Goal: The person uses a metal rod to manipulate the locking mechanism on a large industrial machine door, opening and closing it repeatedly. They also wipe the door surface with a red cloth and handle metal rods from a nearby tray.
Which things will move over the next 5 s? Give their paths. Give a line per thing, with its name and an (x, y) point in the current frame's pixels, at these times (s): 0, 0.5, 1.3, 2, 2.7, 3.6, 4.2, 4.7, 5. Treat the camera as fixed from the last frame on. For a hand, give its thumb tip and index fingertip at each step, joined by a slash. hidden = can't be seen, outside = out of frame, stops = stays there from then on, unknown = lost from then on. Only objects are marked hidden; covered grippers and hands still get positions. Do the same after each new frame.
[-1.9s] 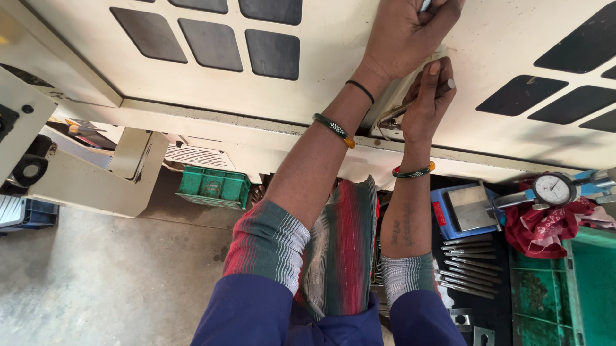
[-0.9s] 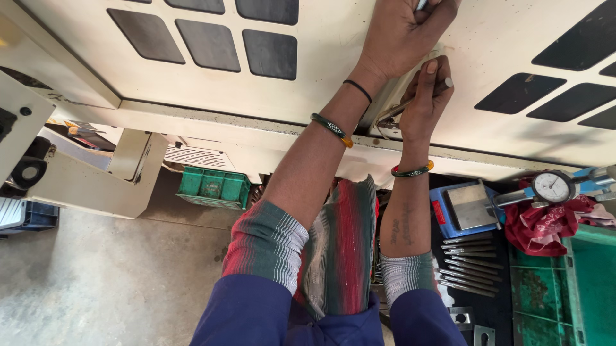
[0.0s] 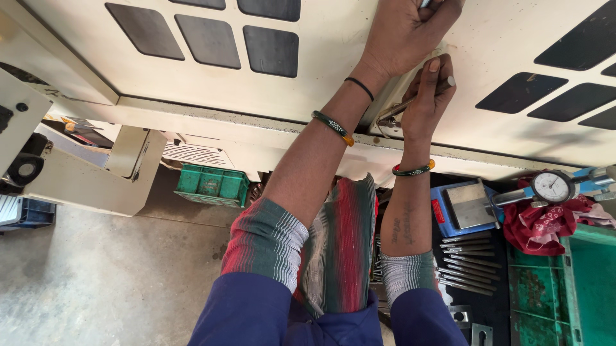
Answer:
cream sliding machine door with windows: (271, 52) (271, 52) (271, 52) (271, 52) (272, 49) (228, 44) (213, 36) outside outside
slim steel rod: (422, 96) (421, 97) (422, 97) (422, 97) (421, 99) (414, 100) (363, 95) (298, 15) outside
left hand: (458, 1)/(447, 18) (460, 1)/(450, 17) (461, 1)/(448, 21) (462, 0)/(450, 18) (462, 1)/outside outside outside outside outside
right hand: (437, 58)/(426, 81) (437, 60)/(425, 81) (438, 61)/(426, 81) (437, 60)/(426, 80) (440, 60)/(429, 79) (438, 61)/(427, 82) (370, 67)/(366, 72) (323, 7)/(326, 5) outside

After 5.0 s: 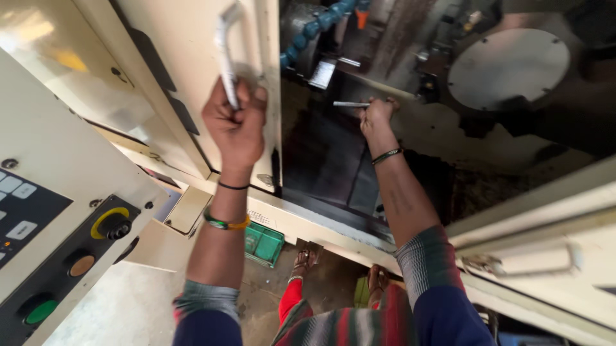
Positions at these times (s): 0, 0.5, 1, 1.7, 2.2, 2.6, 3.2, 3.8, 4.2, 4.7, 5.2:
cream sliding machine door with windows: (193, 96) (175, 68) (174, 68) (171, 68) (175, 72) (174, 73) (155, 112) (229, 137) (279, 177) (372, 209) (410, 249)
slim steel rod: (360, 104) (344, 70) (363, 71) (336, 62) (329, 65) (329, 68) (332, 69) hidden hidden hidden hidden
slim steel rod: (346, 61) (346, 61) (349, 93) (320, 91) (315, 109) (319, 118) (269, 150) outside outside outside outside
left hand: (261, 92)/(250, 100) (178, 77)/(168, 91) (169, 76)/(157, 88) (164, 74)/(157, 85) (168, 77)/(158, 88) (169, 84)/(158, 96) (183, 73)/(175, 79) (298, 132)/(293, 135) (440, 207)/(424, 203) outside outside
right hand: (379, 93)/(373, 96) (349, 54)/(354, 74) (379, 71)/(393, 70) (348, 63)/(368, 64) (334, 82)/(352, 69) (335, 90)/(352, 72) (283, 128)/(281, 121) outside outside (232, 300)/(217, 281) outside

